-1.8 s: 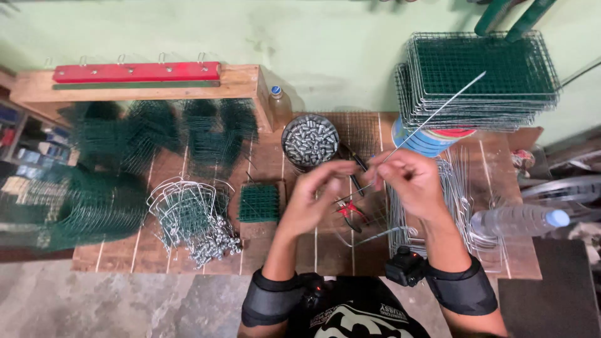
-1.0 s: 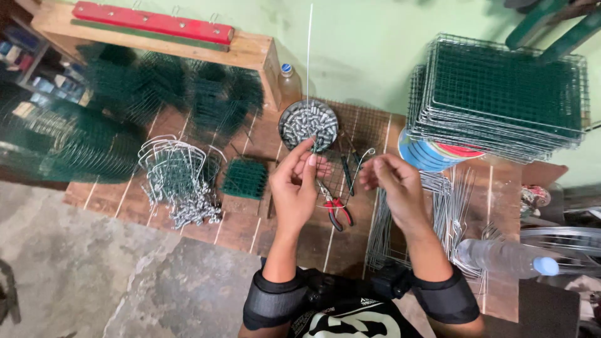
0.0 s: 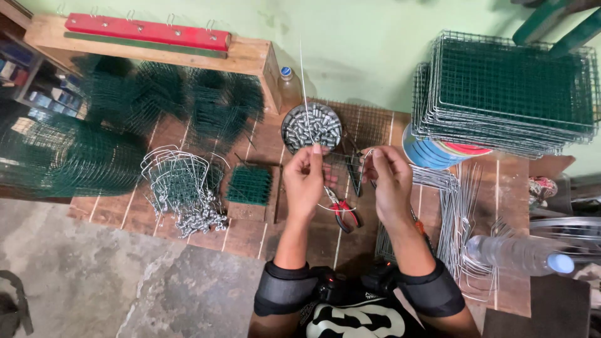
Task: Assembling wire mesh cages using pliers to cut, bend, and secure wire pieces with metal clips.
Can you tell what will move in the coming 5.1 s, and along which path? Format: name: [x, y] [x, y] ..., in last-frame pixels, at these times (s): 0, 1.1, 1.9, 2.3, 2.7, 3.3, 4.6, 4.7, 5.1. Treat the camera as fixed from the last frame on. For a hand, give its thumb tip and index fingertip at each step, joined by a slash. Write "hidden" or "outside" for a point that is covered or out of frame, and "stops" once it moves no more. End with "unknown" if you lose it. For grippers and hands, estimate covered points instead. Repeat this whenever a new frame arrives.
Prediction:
small mesh panel with bent wire frame: [342, 183] [343, 191] [350, 185] [321, 176] [293, 190] [306, 193] [324, 202] stops
orange and black handled screwdriver: [418, 226] [418, 226] [418, 226] [418, 226] [418, 226] [420, 226] [378, 209] stops
left hand: [317, 147]/[329, 152] [315, 155]/[319, 153] [320, 151]/[332, 141] [306, 151]/[308, 141] [287, 162]/[282, 150] [302, 165]/[297, 155] [323, 168]/[321, 151] [318, 166]/[314, 147] [324, 168]/[319, 153]
right hand: [379, 151]/[368, 153] [383, 153]/[374, 154] [383, 155]/[373, 158] [365, 175]/[356, 177] [336, 226]/[338, 210] [415, 240]/[431, 226] [378, 212]/[390, 192] stops

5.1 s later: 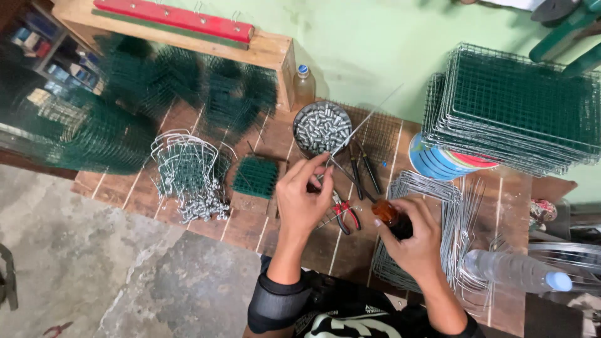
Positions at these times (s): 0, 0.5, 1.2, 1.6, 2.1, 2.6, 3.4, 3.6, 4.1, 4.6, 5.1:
orange and black handled screwdriver: [383, 210] [383, 208] [383, 201] [380, 203] [379, 203] [378, 204] [380, 204] [379, 206] [386, 208] [390, 213] [395, 218]
left hand: [329, 170]/[326, 153] [323, 165]/[322, 149] [328, 169]/[322, 146] [328, 167]/[324, 152] [327, 165]/[326, 155] [326, 162]/[326, 156] [325, 165]/[326, 156] [326, 165]/[326, 155] [327, 168]/[327, 160] [332, 174]/[332, 170] [336, 184]/[335, 179]
right hand: [380, 220]/[392, 202] [379, 221]/[392, 204] [380, 215]/[393, 200] [376, 216]/[388, 201] [375, 217]/[384, 197] [376, 218]/[383, 198] [376, 218]/[385, 200] [376, 222]/[386, 204] [389, 227]/[395, 205] [393, 229]/[383, 220] [399, 230]/[393, 238]

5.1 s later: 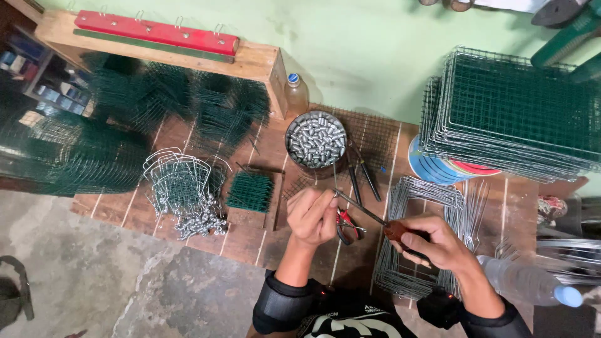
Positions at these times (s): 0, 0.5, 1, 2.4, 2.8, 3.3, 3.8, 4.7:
small mesh panel with bent wire frame: [328, 219] [316, 214] [318, 215] [314, 206] [305, 207] [305, 207] [309, 208] [326, 232]
orange and black handled screwdriver: [394, 231] [392, 240] [397, 240] [380, 242] [376, 241] [382, 241] [386, 245] [417, 230]
left hand: [333, 196]/[331, 192] [328, 194]/[328, 196] [329, 202]/[331, 203] [321, 177]/[322, 168] [316, 176]/[320, 170] [319, 182]/[319, 178] [319, 185]/[321, 182] [343, 190]/[340, 197]
right hand: [401, 237]/[395, 245] [397, 249]/[385, 242] [404, 252]/[397, 231] [379, 255]/[380, 237] [375, 252]/[375, 236] [380, 254]/[384, 231] [383, 258]/[393, 232] [452, 253]/[441, 218]

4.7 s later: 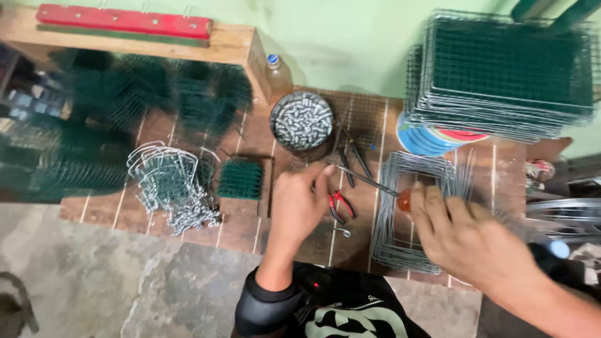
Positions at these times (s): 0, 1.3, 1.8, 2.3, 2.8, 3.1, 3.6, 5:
small mesh panel with bent wire frame: [316, 211] [329, 211] [313, 205] [285, 191] [283, 192] [291, 192] [304, 203] [298, 198]
orange and black handled screwdriver: [406, 201] [414, 221] [398, 214] [362, 215] [366, 218] [378, 215] [395, 219] [409, 233]
left hand: [330, 167]/[327, 176] [346, 170]/[345, 170] [333, 180]/[330, 157] [302, 162]/[305, 146] [312, 160]/[314, 148] [325, 157]/[326, 145] [334, 163]/[335, 150] [344, 160]/[346, 153]
right hand: [441, 220]/[428, 186] [419, 245]/[429, 205] [399, 238]/[410, 202] [361, 239]/[372, 203] [364, 241]/[378, 209] [372, 236]/[389, 206] [393, 242]/[408, 208] [404, 260]/[419, 225]

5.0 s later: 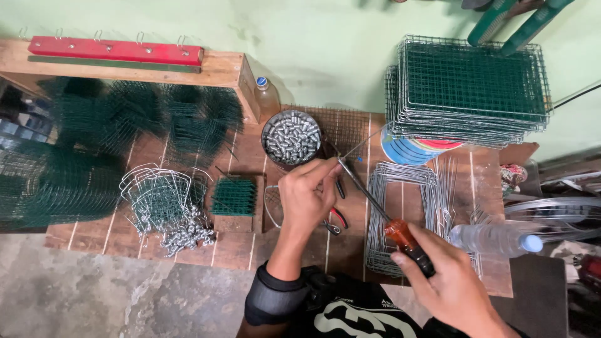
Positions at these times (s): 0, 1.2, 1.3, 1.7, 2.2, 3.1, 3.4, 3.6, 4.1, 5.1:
left hand: [334, 167]/[336, 159] [331, 172]/[323, 180] [328, 171]/[324, 178] [324, 171]/[322, 177] [323, 174]/[320, 180] [324, 173]/[319, 174] stops
right hand: [396, 258]/[407, 223] [411, 258]/[397, 233] [408, 250]/[400, 226] [411, 245]/[413, 219] [411, 244]/[411, 220] [397, 239]/[385, 235] [401, 240]/[387, 236] [405, 241]/[394, 232] [396, 245]/[389, 234] [413, 238]/[410, 215]

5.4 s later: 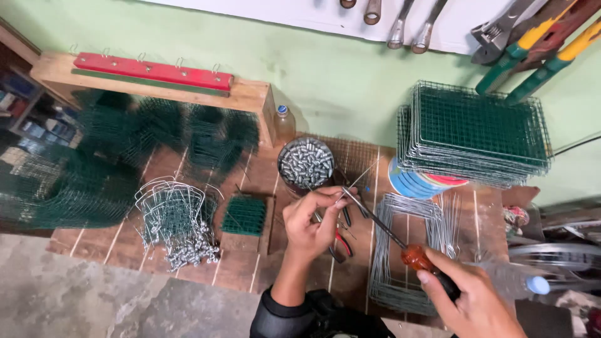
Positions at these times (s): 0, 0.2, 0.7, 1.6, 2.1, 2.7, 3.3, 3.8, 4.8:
small mesh panel with bent wire frame: [314, 226] [307, 223] [302, 231] [309, 234] [300, 234] [307, 236] [312, 237] [308, 234] [291, 222]
orange and black handled screwdriver: [415, 256] [407, 256] [399, 254] [407, 254] [401, 248] [407, 244] [409, 242] [413, 243] [398, 245]
left hand: [340, 198]/[336, 202] [335, 196]/[332, 200] [333, 200]/[327, 206] [333, 201]/[338, 188] [333, 194]/[335, 188] [336, 193]/[337, 190] [342, 193]/[343, 186] [340, 192]/[343, 182] [308, 189]/[316, 168]
right hand: [420, 278]/[422, 253] [408, 278]/[415, 243] [420, 289]/[412, 248] [424, 277]/[426, 242] [412, 277]/[419, 236] [427, 268]/[423, 229] [415, 261]/[422, 229] [414, 267]/[428, 233] [397, 262]/[406, 243]

